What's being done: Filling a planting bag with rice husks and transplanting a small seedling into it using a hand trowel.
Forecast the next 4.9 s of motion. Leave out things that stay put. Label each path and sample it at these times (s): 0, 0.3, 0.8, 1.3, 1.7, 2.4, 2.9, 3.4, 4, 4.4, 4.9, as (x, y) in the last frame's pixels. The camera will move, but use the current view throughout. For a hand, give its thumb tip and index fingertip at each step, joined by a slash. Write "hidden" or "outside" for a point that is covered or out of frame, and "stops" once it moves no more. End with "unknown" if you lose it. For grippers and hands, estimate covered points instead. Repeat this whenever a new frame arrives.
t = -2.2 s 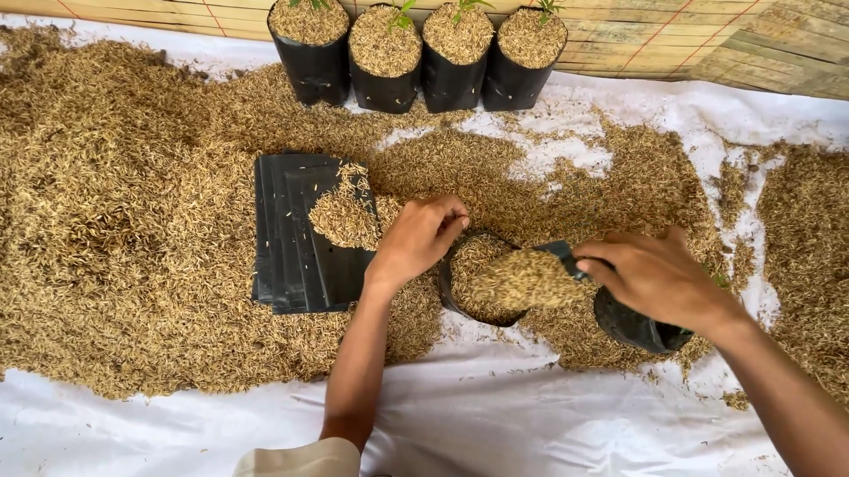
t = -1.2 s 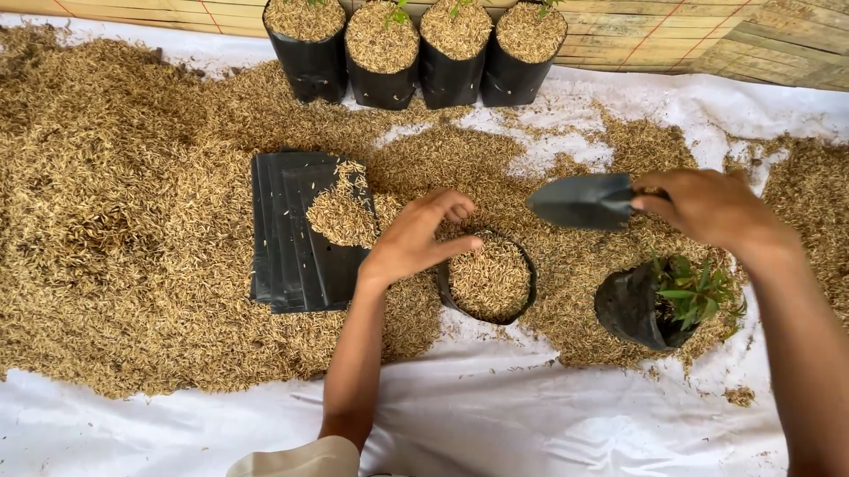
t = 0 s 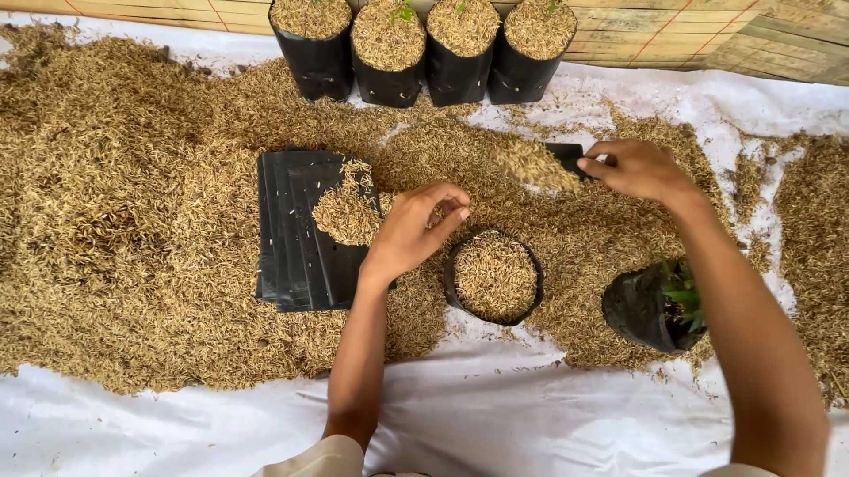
dark hand trowel: (568, 162) (591, 221) (568, 290) (610, 235) (623, 195) (601, 304) (599, 337) (642, 298) (639, 269) (613, 271) (585, 285)
left hand: (460, 214)/(469, 204) (457, 212)/(462, 205) (461, 216)/(466, 208) (504, 291)/(504, 209) (485, 227)/(488, 219) (480, 236)/(487, 231) (476, 233)/(486, 232) (492, 226)/(495, 233) (493, 223)/(499, 230) (487, 217)/(502, 212) (490, 220)/(500, 205)
right hand: (587, 163)/(587, 164) (618, 219)/(614, 212) (590, 278)/(589, 265) (640, 242)/(657, 230) (588, 200)/(594, 190) (553, 297)/(548, 282) (548, 325)/(554, 296) (591, 279)/(589, 278) (594, 256)/(609, 238) (570, 252)/(567, 244) (534, 260)/(535, 251)

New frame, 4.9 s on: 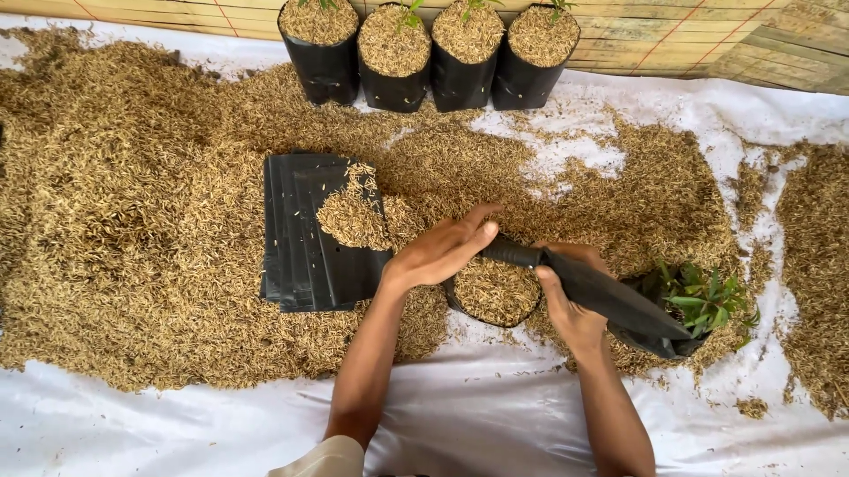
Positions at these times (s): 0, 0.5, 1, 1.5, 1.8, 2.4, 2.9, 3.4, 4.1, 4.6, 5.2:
dark hand trowel: (585, 285) (570, 313) (607, 345) (598, 308) (678, 311) (552, 258) stops
small green seedling: hidden hidden hidden hidden hidden hidden hidden hidden (754, 300) (753, 312) (810, 309)
left hand: (493, 222)/(503, 209) (493, 221)/(502, 214) (498, 231)/(505, 219) (486, 244)/(496, 232) (493, 263)/(499, 234) (489, 269)/(504, 227) (489, 282)/(508, 244) (491, 287)/(489, 285) stops
right hand: (536, 262)/(537, 253) (536, 289)/(530, 293) (561, 315)/(564, 323) (558, 284)/(552, 282) (643, 280)/(638, 272) (554, 287)/(567, 283) (639, 333)/(641, 334) (723, 324)/(729, 312) (786, 331)/(781, 322) (769, 316)/(761, 307) (773, 327)/(789, 318)

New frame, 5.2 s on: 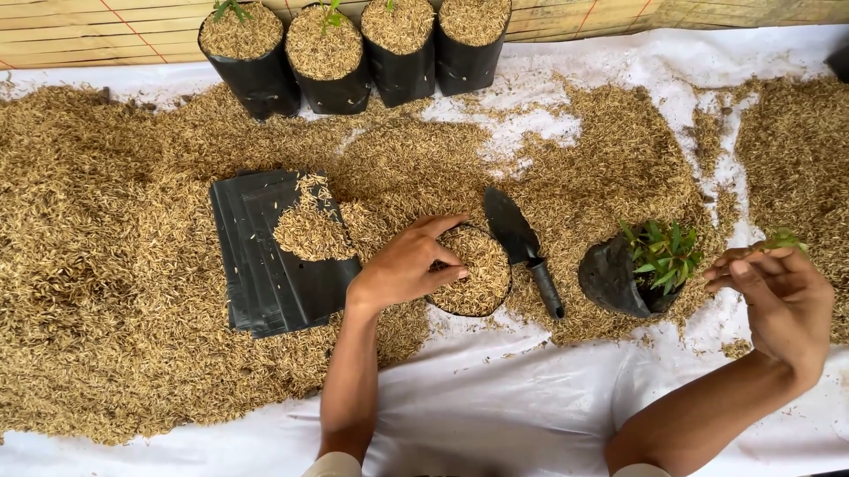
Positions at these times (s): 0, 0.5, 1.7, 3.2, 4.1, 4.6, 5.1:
small green seedling: (772, 244) (541, 254) (463, 269) (465, 262) (466, 266) (468, 264) (474, 262)
left hand: (465, 276)/(462, 273) (456, 279)/(464, 273) (441, 281)/(448, 256) (448, 273)/(461, 252) (451, 269)/(469, 248) (457, 271)/(467, 249) (463, 264)/(473, 253)
right hand: (741, 266)/(754, 255) (522, 270)/(519, 255) (471, 267)/(473, 272) (480, 278)/(479, 267) (486, 278)/(476, 264) (483, 271)/(486, 259) (486, 270)/(484, 262)

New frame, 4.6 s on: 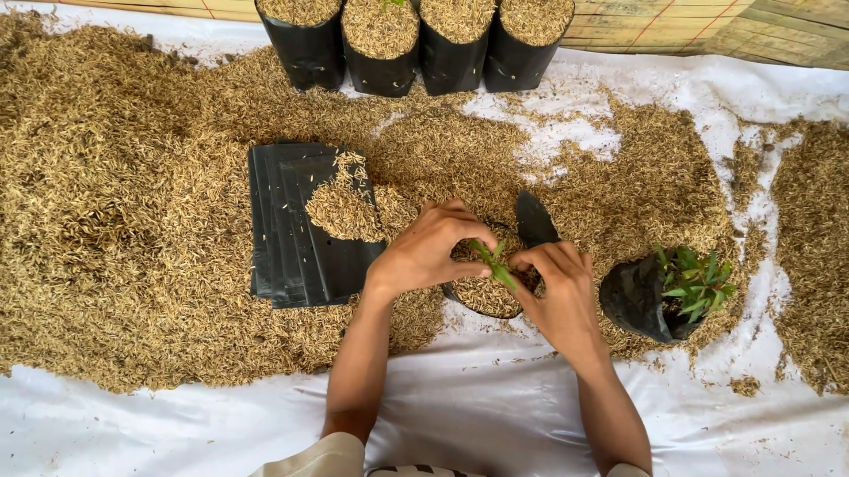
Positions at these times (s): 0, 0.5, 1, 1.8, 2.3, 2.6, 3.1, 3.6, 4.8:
dark hand trowel: (540, 232) (540, 232) (540, 232) (552, 247) (589, 156) (598, 133) (495, 137) (578, 157) (609, 233)
left hand: (483, 271)/(496, 250) (490, 265)/(502, 255) (482, 247)/(492, 223) (453, 201)/(471, 167) (465, 208)/(482, 189) (464, 207)/(480, 189) (462, 205)/(480, 188) (460, 205)/(473, 194) (475, 234)/(484, 209)
right hand: (506, 274)/(511, 263) (510, 273)/(510, 265) (519, 271)/(507, 261) (572, 294)/(576, 261) (614, 170)/(626, 170) (625, 150)/(630, 149) (514, 138)/(515, 135) (601, 154)/(612, 157) (624, 232)/(653, 218)

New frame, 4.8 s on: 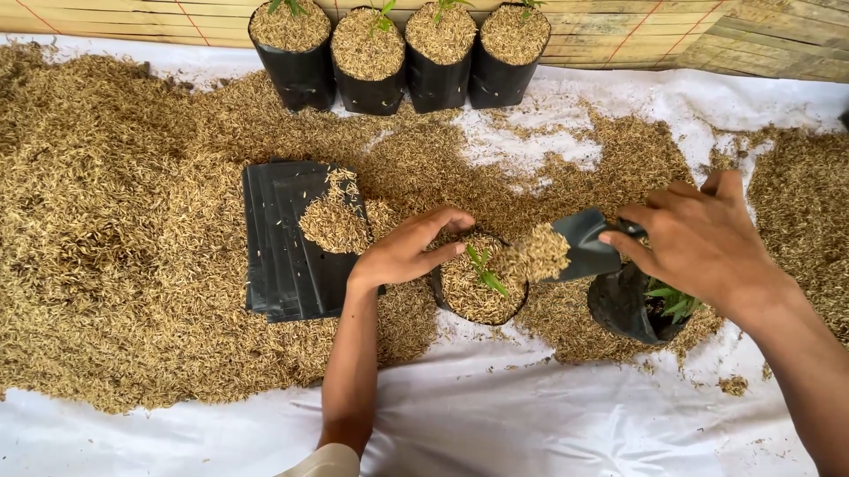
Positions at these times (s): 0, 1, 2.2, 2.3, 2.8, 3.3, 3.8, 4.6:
dark hand trowel: (590, 242) (518, 161) (519, 208) (508, 212) (568, 238) (575, 315) (575, 339) (553, 282)
left hand: (461, 247)/(470, 223) (439, 214)/(452, 208) (435, 211)/(444, 209) (438, 218)/(449, 216) (459, 241)/(462, 236) (464, 247)/(472, 234) (471, 271)/(474, 232) (466, 263)/(475, 251)
right hand: (604, 241)/(632, 227) (529, 163)/(539, 165) (531, 207)/(548, 194) (520, 210)/(538, 193) (582, 238)/(611, 232) (587, 313)/(611, 306) (582, 338)/(636, 343) (563, 292)/(587, 298)

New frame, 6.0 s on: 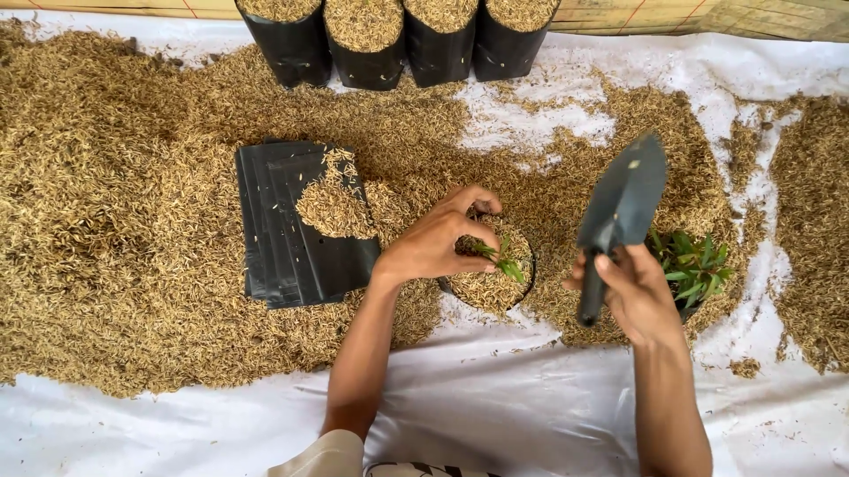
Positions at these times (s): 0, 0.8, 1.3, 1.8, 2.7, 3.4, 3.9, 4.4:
dark hand trowel: (612, 223) (612, 168) (598, 171) (582, 175) (632, 237) (609, 301) (703, 294) (689, 290)
left hand: (494, 272)/(502, 256) (473, 218)/(477, 203) (463, 214)/(469, 197) (459, 214)/(467, 199) (481, 236)/(485, 214) (478, 228)/(484, 211) (532, 272)/(523, 252) (525, 285)/(531, 282)
right hand: (597, 259)/(587, 223) (578, 183)/(576, 178) (569, 177)/(569, 169) (551, 185)/(549, 176) (608, 234)/(615, 216) (578, 297)/(590, 277) (671, 286)/(681, 265) (660, 284)/(681, 266)

